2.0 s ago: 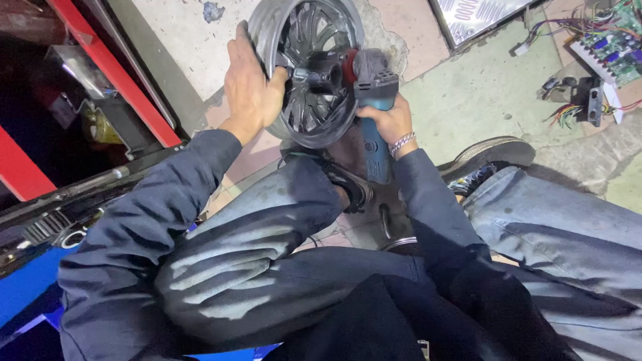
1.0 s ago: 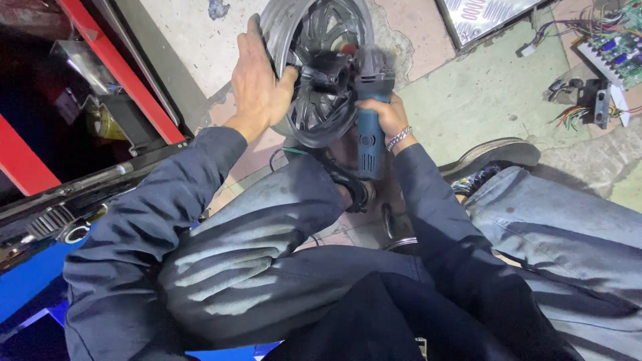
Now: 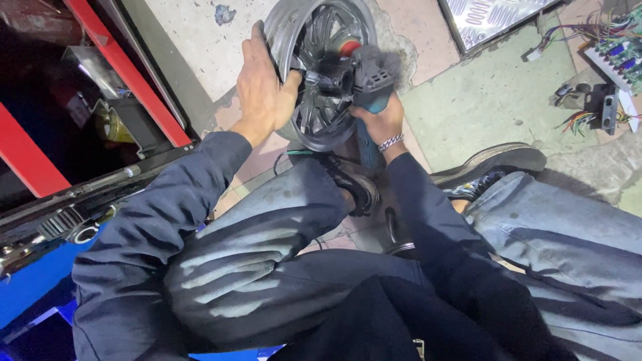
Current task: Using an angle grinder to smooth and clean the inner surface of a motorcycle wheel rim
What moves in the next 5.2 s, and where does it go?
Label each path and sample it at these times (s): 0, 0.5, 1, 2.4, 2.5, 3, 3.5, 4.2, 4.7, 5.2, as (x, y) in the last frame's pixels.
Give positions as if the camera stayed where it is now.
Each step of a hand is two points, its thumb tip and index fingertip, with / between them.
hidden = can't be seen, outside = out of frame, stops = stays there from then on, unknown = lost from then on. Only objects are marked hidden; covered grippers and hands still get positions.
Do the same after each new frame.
blue angle grinder with red brush: (373, 100) (375, 97) (375, 99) (383, 109) (383, 109) (384, 108) (384, 107) (386, 108) (382, 119) (382, 122)
right hand: (354, 112)/(370, 90) (358, 107)/(367, 89) (358, 108)/(371, 89) (373, 112)/(381, 99) (374, 112)/(380, 98) (373, 111)/(380, 97) (373, 112)/(380, 96) (373, 112)/(380, 96) (371, 121)/(378, 109) (372, 125)/(377, 114)

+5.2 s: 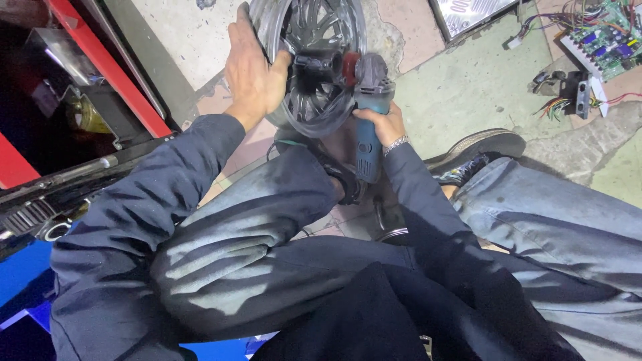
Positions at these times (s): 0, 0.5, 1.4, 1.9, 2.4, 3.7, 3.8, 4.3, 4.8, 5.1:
gray spoked wheel rim: (309, 60) (311, 58) (357, 69) (355, 69) (358, 66) (340, 64) (336, 61) (316, 54) stops
blue angle grinder with red brush: (371, 110) (373, 99) (417, 118) (406, 120) (404, 120) (405, 108) (402, 108) (390, 101) (381, 89) (379, 89)
left hand: (282, 56)/(239, 6) (287, 52)/(242, 5) (358, 38)/(340, 47) (395, 49)/(374, 53) (379, 45)/(354, 48) (333, 29)/(316, 40) (324, 29)/(309, 31) (280, 47)/(243, 6) stops
right hand: (361, 113)/(366, 102) (361, 102)/(369, 88) (400, 132)/(425, 108) (391, 131)/(414, 107) (392, 137)/(409, 114) (392, 112)/(407, 98) (391, 109)/(402, 99) (379, 104)/(388, 94) (370, 88)/(379, 81) (367, 87)/(379, 80)

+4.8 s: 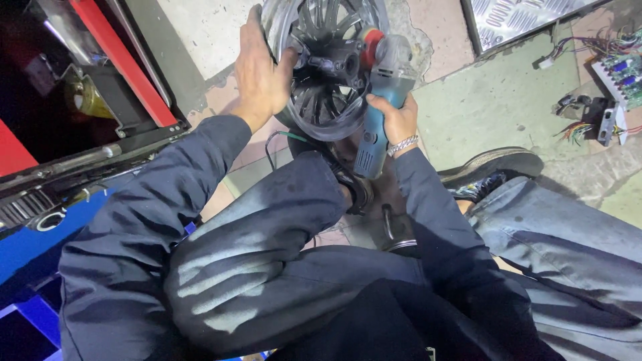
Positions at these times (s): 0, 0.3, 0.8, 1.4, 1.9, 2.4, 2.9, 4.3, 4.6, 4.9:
blue angle grinder with red brush: (385, 100) (384, 100) (383, 100) (382, 100) (382, 100) (379, 109) (383, 92) (382, 86) stops
right hand: (374, 99)/(384, 92) (371, 97)/(384, 90) (368, 98)/(384, 86) (366, 97)/(383, 87) (366, 98)/(383, 86) (366, 107)/(382, 95) (367, 91)/(385, 80) (367, 86)/(380, 74) stops

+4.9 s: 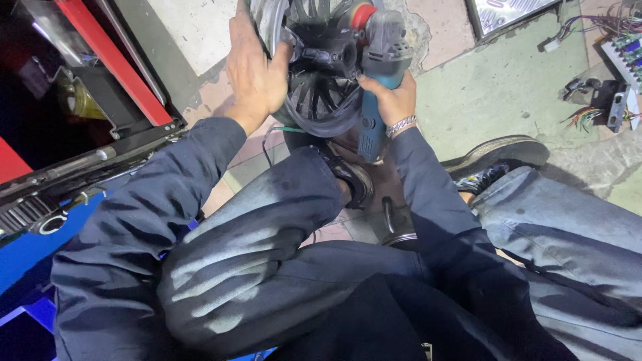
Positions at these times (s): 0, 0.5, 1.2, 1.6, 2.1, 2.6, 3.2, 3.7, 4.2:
gray spoked wheel rim: (317, 52) (317, 52) (345, 60) (360, 68) (379, 79) (382, 93) (389, 90) (387, 86) (388, 80)
blue angle grinder with red brush: (381, 80) (384, 82) (421, 95) (446, 135) (456, 159) (449, 158) (437, 154) stops
left hand: (284, 46)/outside (285, 46)/outside (319, 52)/outside (348, 78)/(348, 2) (360, 105)/(360, 38) (369, 122)/(380, 51) (370, 117)/(387, 49) (370, 112)/(386, 44) (364, 106)/(377, 38)
right hand: (365, 81)/(379, 69) (370, 82)/(381, 68) (402, 104)/(430, 73) (425, 143)/(448, 120) (435, 164)/(457, 142) (429, 161)/(451, 144) (414, 151)/(437, 134) (417, 161)/(446, 143) (417, 168)/(450, 143)

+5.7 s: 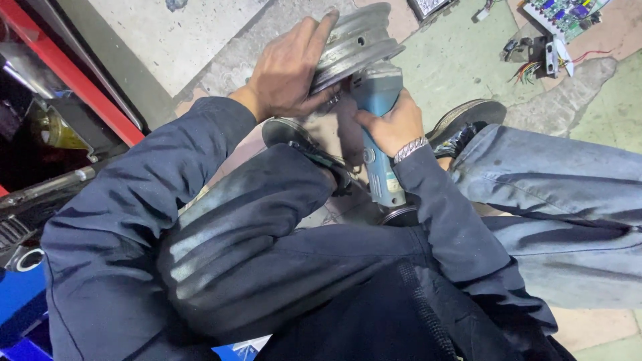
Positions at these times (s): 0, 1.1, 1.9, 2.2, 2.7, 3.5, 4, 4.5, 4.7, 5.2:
blue angle grinder with red brush: (378, 120) (384, 127) (377, 121) (385, 116) (382, 113) (390, 119) (384, 116) (384, 116) (384, 120) (385, 135)
left hand: (340, 79)/(332, 9) (348, 77)/(331, 11) (345, 76)/(329, 11) (346, 78)/(331, 13) (344, 77)/(331, 14) (344, 79)/(330, 13) (346, 77)/(328, 14) (344, 77)/(327, 15) (345, 77)/(329, 14) (331, 65)/(311, 2)
right hand: (362, 116)/(384, 99) (367, 130)/(393, 104) (361, 118)/(386, 100) (365, 113)/(395, 97) (362, 110)/(396, 94) (370, 120)/(402, 102) (367, 117)/(400, 96) (368, 120)/(400, 100) (371, 122)/(402, 102) (367, 144)/(397, 121)

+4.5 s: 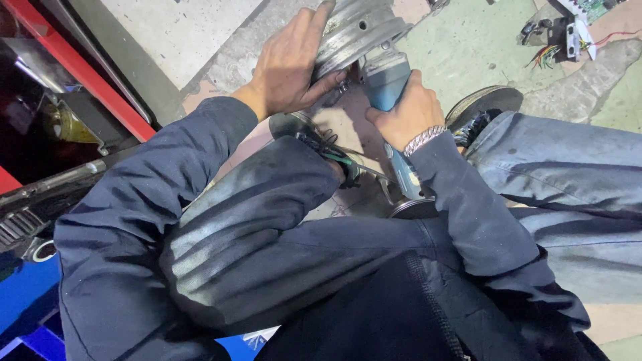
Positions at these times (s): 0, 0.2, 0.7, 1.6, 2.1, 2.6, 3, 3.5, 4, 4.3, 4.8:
blue angle grinder with red brush: (390, 106) (391, 110) (391, 126) (400, 111) (386, 105) (387, 104) (390, 103) (391, 104) (393, 103) (396, 104) (398, 109)
left hand: (348, 67)/(328, 1) (349, 67)/(330, 1) (334, 55)/outside (345, 73)/outside (345, 77)/(331, 2) (344, 76)/outside (342, 75)/outside (345, 75)/outside stops
right hand: (374, 111)/(407, 89) (377, 112)/(410, 91) (373, 136)/(404, 111) (388, 116)/(420, 95) (371, 106)/(405, 85) (371, 107)/(400, 84) (374, 106)/(401, 80) (378, 107)/(409, 83) (379, 108)/(412, 83) (381, 109)/(415, 86) (382, 115)/(410, 90)

